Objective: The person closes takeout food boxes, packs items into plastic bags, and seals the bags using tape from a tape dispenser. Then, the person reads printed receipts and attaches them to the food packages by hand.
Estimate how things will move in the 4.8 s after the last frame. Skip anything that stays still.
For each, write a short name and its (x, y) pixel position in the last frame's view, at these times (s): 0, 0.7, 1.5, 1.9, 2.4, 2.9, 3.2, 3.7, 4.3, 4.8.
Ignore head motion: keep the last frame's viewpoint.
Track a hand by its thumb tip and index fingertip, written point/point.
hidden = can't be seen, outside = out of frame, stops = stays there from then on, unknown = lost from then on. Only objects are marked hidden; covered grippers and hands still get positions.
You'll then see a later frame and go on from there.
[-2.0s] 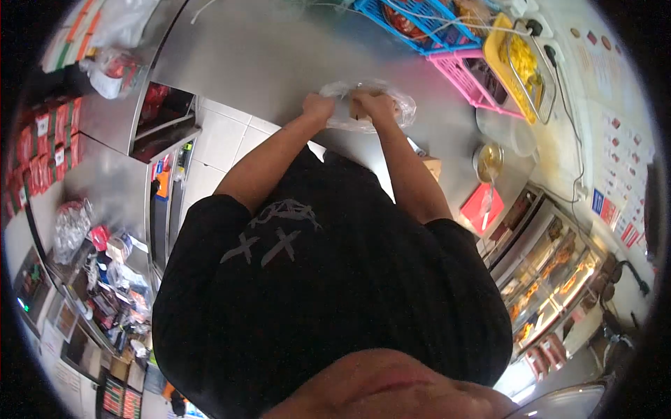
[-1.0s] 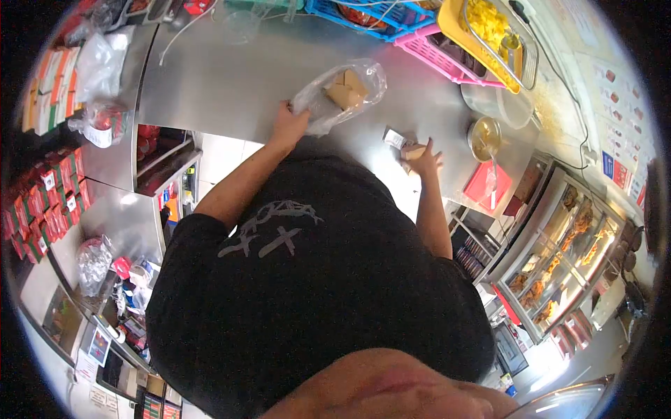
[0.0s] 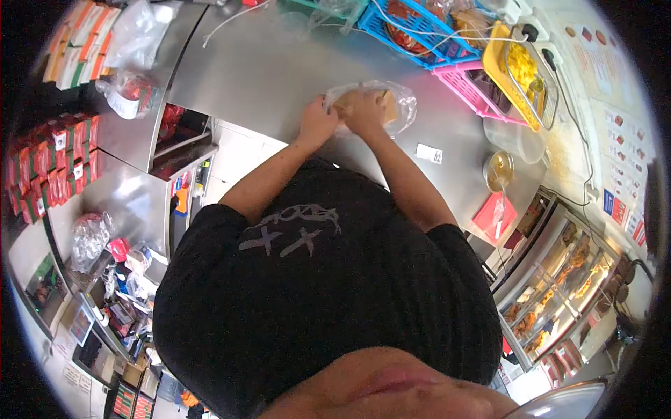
clear plastic bag: (375, 107) (378, 109) (364, 108) (366, 104) (379, 136) (393, 142) (415, 149) (419, 111) outside (173, 13)
brown takeout box: (385, 107) hidden hidden hidden hidden hidden (408, 153) (377, 135) outside (172, 24)
brown takeout box: (350, 105) hidden hidden hidden hidden hidden (421, 175) (458, 146) outside outside
small white order slip: (429, 153) (429, 153) (429, 153) (429, 153) (429, 153) hidden hidden hidden hidden (279, 16)
left hand: (333, 104)/(326, 99) (372, 103)/(370, 95) (354, 115)/(354, 103) (365, 107)/(358, 81) (393, 148)/(399, 115) (406, 163)/(415, 137) (426, 146)/(438, 124) (445, 88)/(420, 71) outside (174, 18)/(173, 15)
right hand: (342, 112)/(360, 91) (383, 113)/(385, 106) (368, 101)/(375, 93) (376, 98)/(378, 94) (391, 112)/(389, 110) (377, 149)/(388, 141) (446, 135)/(437, 131) (472, 142)/(463, 99) (251, 27)/(264, 6) (253, 8)/outside

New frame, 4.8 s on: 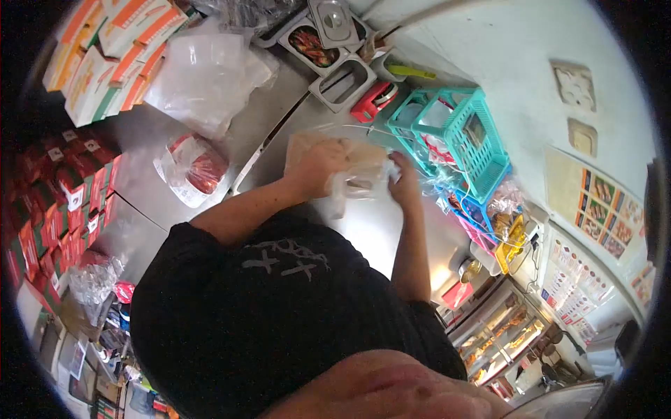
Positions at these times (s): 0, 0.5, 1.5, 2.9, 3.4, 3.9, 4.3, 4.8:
clear plastic bag: (340, 170) (317, 188) (342, 211) (368, 210) (375, 208) (365, 203) stops
brown takeout box: (309, 152) (299, 176) (329, 194) (352, 217) stops
brown takeout box: (362, 166) (334, 189) (357, 211) (384, 208) (384, 209) (381, 203) stops
left hand: (344, 185)/(341, 175) (323, 202)/(323, 202) (349, 216)/(356, 210) (371, 208)/(367, 197) (371, 203)/(362, 192) (359, 201)/(356, 191) (355, 210)/(363, 205) (358, 211)/(365, 205)
right hand: (388, 172)/(390, 157) (337, 86)/(337, 87) (367, 201)/(368, 199) (369, 215)/(376, 207) (365, 216)/(368, 213) (367, 214)/(369, 214) (365, 208)/(365, 204) (365, 207)/(364, 203)

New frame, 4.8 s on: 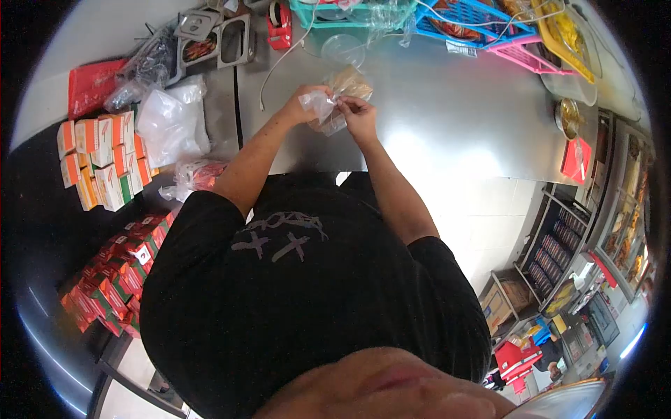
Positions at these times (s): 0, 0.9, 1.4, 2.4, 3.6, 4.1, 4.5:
clear plastic bag: (337, 101) (338, 101) (338, 101) (339, 102) (288, 271) (254, 256) (259, 304)
brown takeout box: (330, 118) (332, 119) (333, 119) (329, 119) (301, 270) (264, 258) (265, 309)
brown takeout box: (352, 85) (352, 84) (352, 83) (352, 85) (275, 270) (245, 255) (251, 297)
small white order slip: hidden hidden hidden hidden (282, 266) (282, 298) hidden
left hand: (328, 110)/(330, 100) (326, 109)/(329, 99) (327, 110)/(329, 99) (330, 111)/(329, 98) (291, 316)/(287, 315) (260, 312)/(255, 307) (260, 369)/(249, 364)
right hand: (340, 103)/(339, 100) (342, 101)/(340, 100) (342, 102)/(341, 100) (345, 106)/(340, 102) (292, 253)/(292, 249) (278, 289)/(275, 283) (279, 292)/(277, 286)

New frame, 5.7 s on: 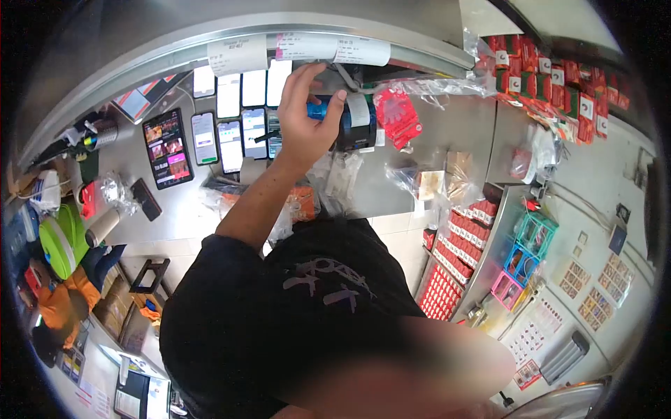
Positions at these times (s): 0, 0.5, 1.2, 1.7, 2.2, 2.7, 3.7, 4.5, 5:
wide printed receipt: (363, 50) (382, 91) (446, 204) (468, 242) (504, 240) (350, 190) (344, 199) (456, 206) (514, 205)
narrow white order slip: (419, 207) (419, 207) (426, 216) (419, 217) (525, 251) (431, 182) hidden hidden hidden
left hand: (342, 92)/(324, 66) (365, 92)/(362, 80) (429, 203)/(423, 194) (457, 236)/(453, 243) (487, 239)/(481, 243) (335, 183)/(333, 166) (342, 183)/(332, 165) (459, 199)/(465, 178) (514, 202)/(520, 191)
right hand: (395, 290)/(394, 288) (398, 295)/(396, 294) (417, 215)/(428, 210) (416, 207)/(419, 205) (515, 248)/(527, 235) (425, 174)/(424, 170) (435, 239)/(431, 238) (416, 280)/(416, 273) (520, 218)/(519, 220)

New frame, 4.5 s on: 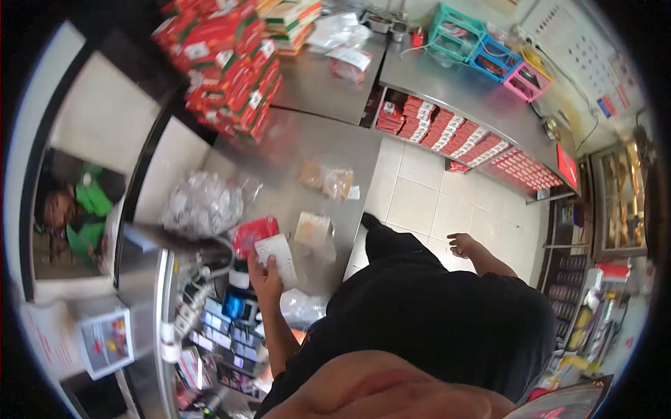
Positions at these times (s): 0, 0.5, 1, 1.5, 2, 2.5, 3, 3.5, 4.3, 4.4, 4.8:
wide printed receipt: (277, 261) (352, 120) (366, 107) (414, 48) (409, 74) (400, 112) (331, 170) (309, 227) (321, 219) hidden hidden
left hand: (271, 257)/(255, 245) (352, 111)/(340, 101) (368, 96)/(356, 90) (412, 48)/(412, 38) (415, 43)/(417, 40) (402, 113)/(393, 106) (356, 175)/(335, 170) (319, 228)/(304, 227) (327, 229)/(311, 225) (326, 223)/(308, 223) (392, 160)/(384, 163)
right hand: (451, 240)/(444, 235) (420, 65)/(425, 64) (413, 37)/(417, 39) (418, 43)/(418, 45) (423, 46)/(425, 50) (394, 107)/(387, 113) (320, 171)/(304, 163) (306, 223)/(293, 212) (298, 223)/(300, 220) (287, 211)/(284, 211) (405, 52)/(403, 58)

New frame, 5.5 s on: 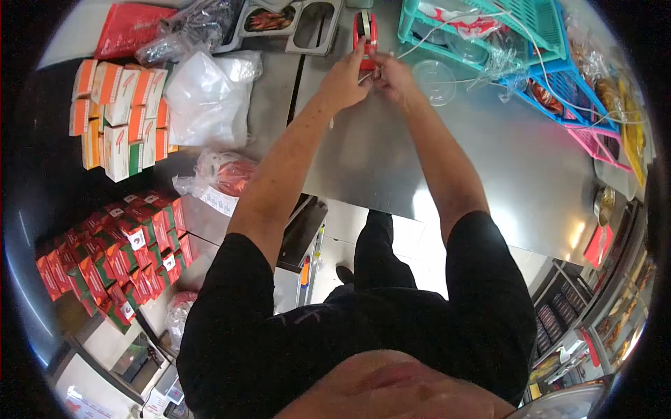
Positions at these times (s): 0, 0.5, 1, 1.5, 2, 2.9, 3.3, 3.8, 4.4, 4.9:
wide printed receipt: hidden hidden (251, 350) (251, 359) (255, 356) (213, 392) (176, 386) hidden hidden hidden
bagged food package with pale top: hidden hidden (248, 358) (252, 363) (258, 358) (218, 388) (178, 383) (179, 376) (179, 376) hidden
left hand: (369, 79)/(363, 42) (357, 90)/(363, 63) (266, 343)/(256, 344) (261, 358)/(255, 358) (271, 358)/(266, 355) (219, 400)/(218, 396) (175, 397)/(175, 393) (209, 395)/(209, 395) (243, 368)/(249, 370) (237, 370)/(241, 371)
right hand: (372, 49)/(369, 54) (370, 79)/(372, 76) (320, 303)/(322, 302) (286, 348)/(291, 345) (265, 358)/(258, 349) (222, 386)/(210, 378) (179, 383)/(171, 375) (204, 378)/(201, 376) (282, 371)/(288, 368) (302, 362)/(305, 357)

